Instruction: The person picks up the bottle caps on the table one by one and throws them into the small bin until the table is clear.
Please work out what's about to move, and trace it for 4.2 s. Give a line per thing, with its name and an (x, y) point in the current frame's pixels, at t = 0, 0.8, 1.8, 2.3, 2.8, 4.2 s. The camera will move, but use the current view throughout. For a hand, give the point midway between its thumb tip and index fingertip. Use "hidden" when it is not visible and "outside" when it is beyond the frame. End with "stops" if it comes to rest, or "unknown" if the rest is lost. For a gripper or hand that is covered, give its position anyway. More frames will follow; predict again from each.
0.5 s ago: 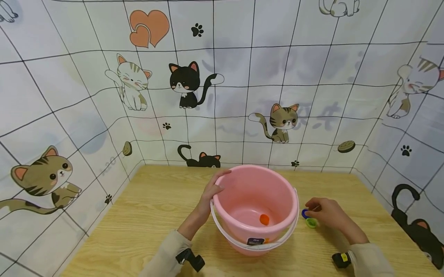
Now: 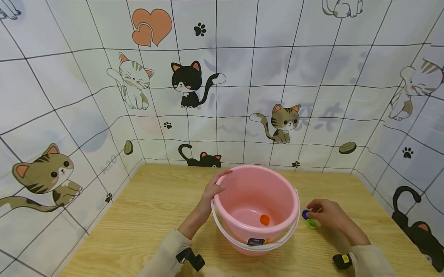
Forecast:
blue bottle cap: (306, 215) (306, 215) (308, 214) (309, 213) (309, 211) (309, 206)

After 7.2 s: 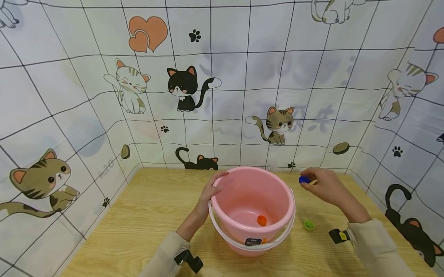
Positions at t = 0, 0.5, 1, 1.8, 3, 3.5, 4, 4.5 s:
blue bottle cap: (304, 180) (304, 175) (297, 171) (287, 167) (272, 164) (265, 163) (258, 162) (255, 160)
right hand: (303, 180) (302, 175) (297, 173) (286, 169) (271, 166) (264, 165) (257, 164) (253, 162)

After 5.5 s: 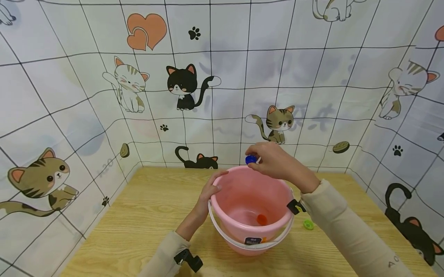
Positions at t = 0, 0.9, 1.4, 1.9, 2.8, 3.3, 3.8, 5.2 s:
blue bottle cap: (250, 160) (249, 161) (249, 162) (249, 211) stops
right hand: (249, 161) (247, 161) (249, 162) (251, 163) (273, 165) (291, 174) (297, 186) (296, 208)

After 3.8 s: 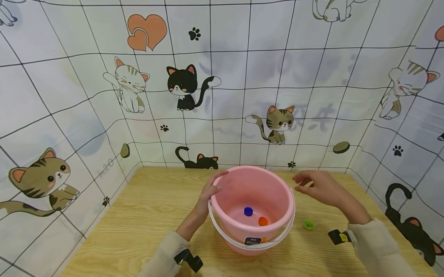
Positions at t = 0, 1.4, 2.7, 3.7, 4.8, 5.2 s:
right hand: (297, 186) (296, 208) (304, 220) stops

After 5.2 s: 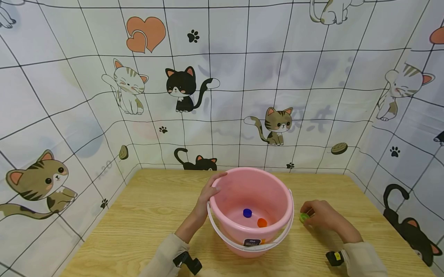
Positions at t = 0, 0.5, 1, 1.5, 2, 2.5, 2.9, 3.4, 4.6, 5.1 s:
green bottle cap: (305, 218) (305, 217) (304, 215) (304, 213) (302, 210) (302, 204) (301, 201) (300, 196) (297, 179) (292, 174)
right hand: (305, 219) (305, 219) (304, 217) (304, 214) (302, 212) (301, 207) (301, 203) (300, 198) (295, 181) (291, 176)

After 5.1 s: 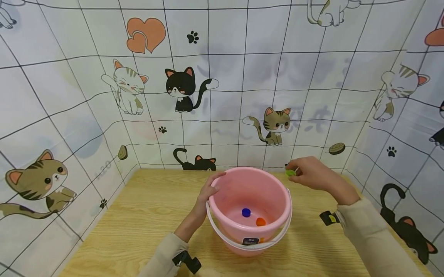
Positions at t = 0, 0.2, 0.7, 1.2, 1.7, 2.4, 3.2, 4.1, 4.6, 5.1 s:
green bottle cap: (291, 173) (288, 170) (281, 166) (273, 162) (266, 160) (256, 163) (251, 165) (251, 165) (251, 174) (246, 223)
right hand: (289, 176) (287, 173) (280, 169) (273, 165) (265, 163) (255, 166) (250, 168) (251, 169) (251, 168) (256, 168)

